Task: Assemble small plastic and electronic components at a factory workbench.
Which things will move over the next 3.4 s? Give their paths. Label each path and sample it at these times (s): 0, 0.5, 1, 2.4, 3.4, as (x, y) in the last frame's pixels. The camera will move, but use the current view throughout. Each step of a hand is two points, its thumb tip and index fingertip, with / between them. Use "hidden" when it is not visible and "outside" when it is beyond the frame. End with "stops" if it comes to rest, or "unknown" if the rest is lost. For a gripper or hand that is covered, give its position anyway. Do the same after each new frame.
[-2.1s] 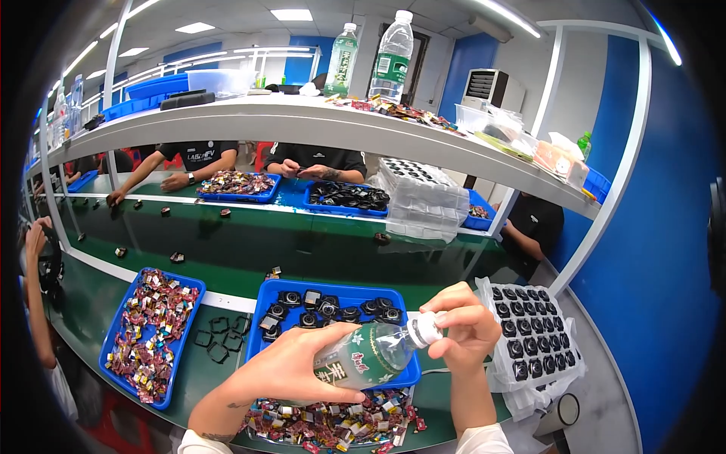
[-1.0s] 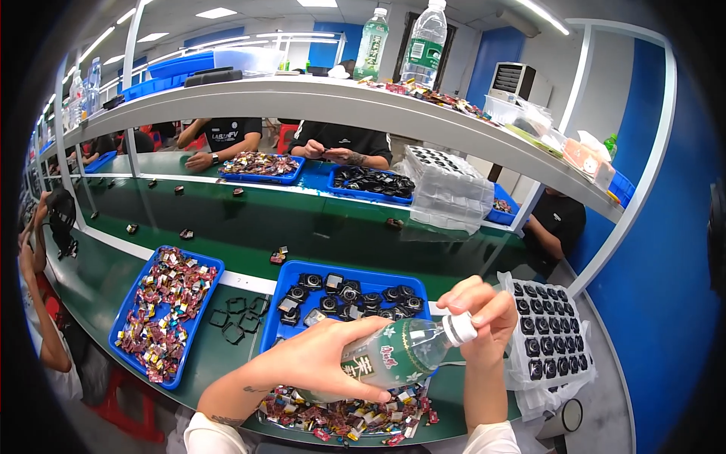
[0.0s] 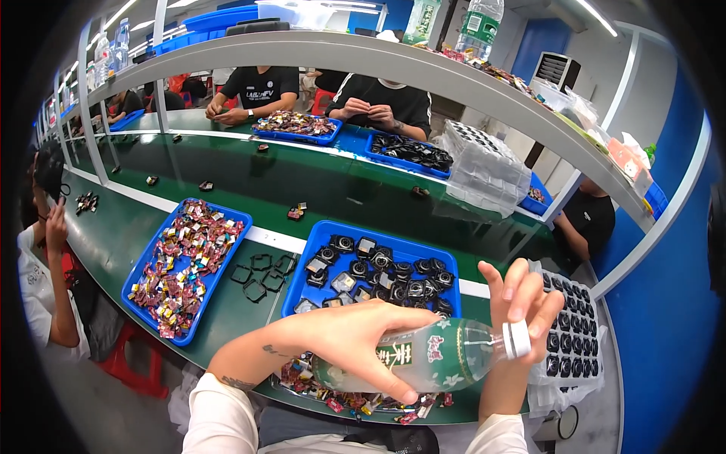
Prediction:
green-labelled tea bottle with white cap: (422, 356) (428, 373) (424, 360) (577, 72) (563, 72)
left hand: (407, 404)/(447, 337) (418, 421)/(453, 357) (429, 400)/(443, 336) (398, 299)/(402, 229) (398, 318)/(415, 297)
right hand: (532, 347)/(528, 335) (551, 355)/(540, 336) (535, 335)/(529, 331) (556, 101)/(590, 92) (578, 128)/(589, 141)

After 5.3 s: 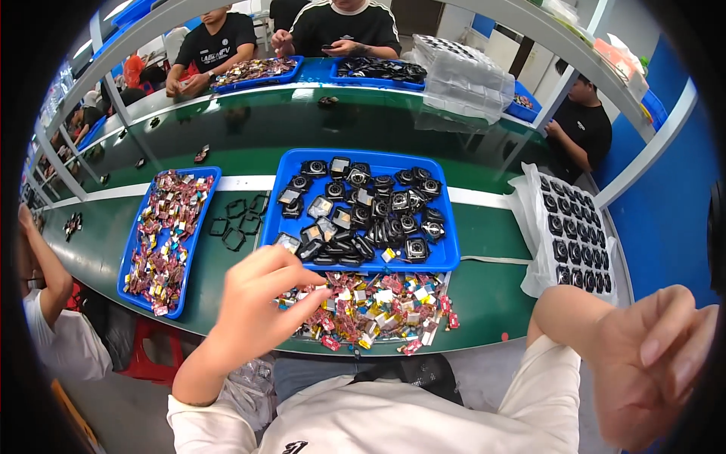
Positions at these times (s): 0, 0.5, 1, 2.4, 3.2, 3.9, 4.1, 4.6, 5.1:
red circuit board with battery: hidden hidden (360, 220) (358, 193) (340, 167) (344, 164) (344, 163) (347, 162) (358, 164)
left hand: (321, 294)/(316, 282) (330, 304)/(322, 303) (334, 233)/(331, 214) (382, 196)/(380, 195) (365, 171)/(363, 175) (362, 178)/(362, 179) (358, 181)/(356, 178) (356, 178)/(355, 175) (366, 178)/(365, 170)

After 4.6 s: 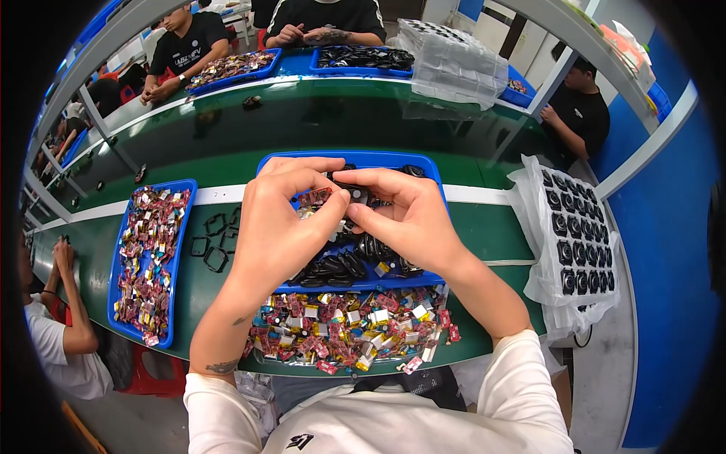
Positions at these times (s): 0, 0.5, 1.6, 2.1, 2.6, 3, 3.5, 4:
red circuit board with battery: (316, 201) (331, 202) (286, 106) (267, 146) (257, 157) stops
black plastic watch case: (360, 200) (360, 189) (279, 96) (262, 149) (254, 161) stops
left hand: (336, 196)/(335, 191) (347, 196)/(346, 186) (292, 126)/(288, 134) (255, 148)/(247, 156) (361, 143)/(342, 153) (356, 193)/(354, 181) (284, 315)/(287, 306) (363, 228)/(355, 220)
right hand: (354, 208)/(337, 175) (370, 190)/(353, 165) (402, 155)/(398, 130) (427, 151)/(424, 132) (427, 155)/(423, 145) (435, 157)/(417, 139) (376, 213)/(366, 206) (367, 253)/(362, 216)

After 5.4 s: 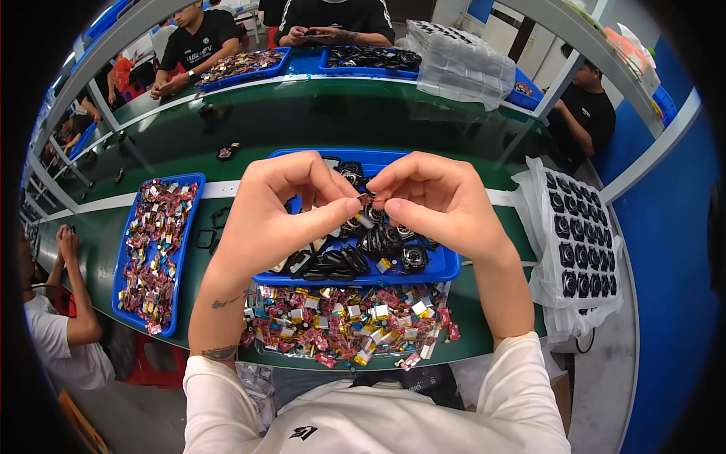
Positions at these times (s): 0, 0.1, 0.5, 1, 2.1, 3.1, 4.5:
red circuit board with battery: (365, 202) (354, 205) (330, 192) (333, 195) (324, 192) (324, 187) (329, 126)
black plastic watch case: hidden hidden hidden hidden (390, 217) (370, 183) (332, 120)
left hand: (354, 211)/(338, 207) (356, 206)/(343, 200) (366, 192)/(362, 192) (368, 195)/(366, 197) (357, 194)/(353, 196) (356, 180)/(354, 179) (323, 124)/(319, 130)
right hand: (383, 206)/(372, 191) (385, 199)/(373, 183) (387, 192)/(379, 171) (390, 199)/(381, 205) (394, 233)/(390, 206) (367, 189)/(361, 170) (445, 208)/(443, 195)

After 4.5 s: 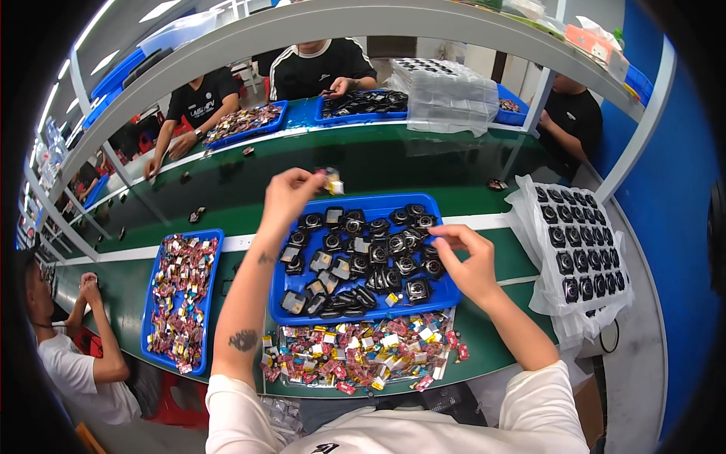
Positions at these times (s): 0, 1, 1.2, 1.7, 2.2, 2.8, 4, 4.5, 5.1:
red circuit board with battery: (329, 179) (244, 209) stops
black plastic watch case: (331, 174) (244, 208) stops
red circuit board with battery: hidden hidden hidden hidden hidden hidden (379, 276) (368, 270) (350, 271)
left hand: (323, 178)/(321, 184) (265, 196)/(267, 205) (249, 228)/(254, 230) (246, 258)/(245, 255) (262, 272)/(258, 270) (311, 341)/(304, 346) (370, 284)/(363, 275) (375, 279)/(372, 272) (372, 277)/(373, 273)
right hand: (439, 241)/(435, 230) (442, 243)/(441, 239) (441, 242)/(440, 239) (441, 240)/(439, 240) (441, 245)/(440, 246) (444, 246)/(445, 248) (399, 278)/(394, 268) (394, 263)/(387, 252) (393, 273)/(390, 259)

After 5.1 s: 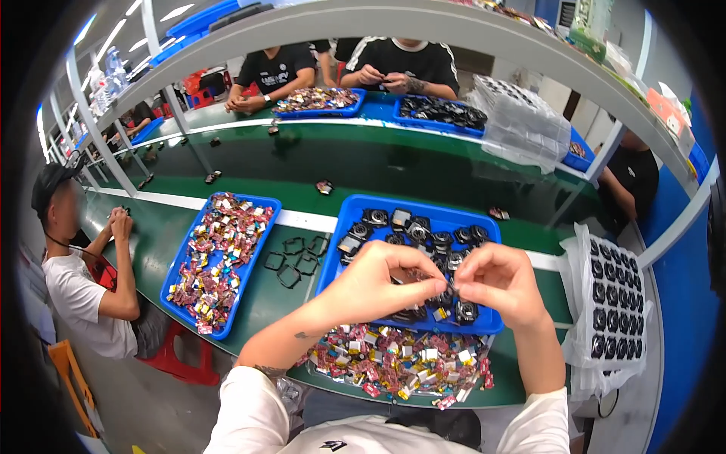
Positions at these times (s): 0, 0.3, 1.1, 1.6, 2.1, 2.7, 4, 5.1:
red circuit board with battery: (420, 278) (415, 269) (401, 254) (415, 266) (411, 263) (431, 262) (508, 209) (502, 246)
black plastic watch case: hidden hidden (461, 263) (450, 265) (447, 263) (453, 260) (512, 207) (501, 246)
left hand: (441, 290)/(440, 285) (433, 279)/(430, 278) (417, 258)/(414, 257) (427, 266)/(427, 263) (425, 263)/(424, 260) (429, 259)/(433, 247) (410, 225)/(396, 225) (437, 261)/(432, 269)
right hand: (461, 291)/(463, 277) (459, 266)/(463, 258) (440, 274)/(458, 267) (435, 270)/(435, 252) (438, 267)/(435, 252) (451, 253)/(450, 241) (511, 202)/(510, 194) (407, 327)/(404, 321)

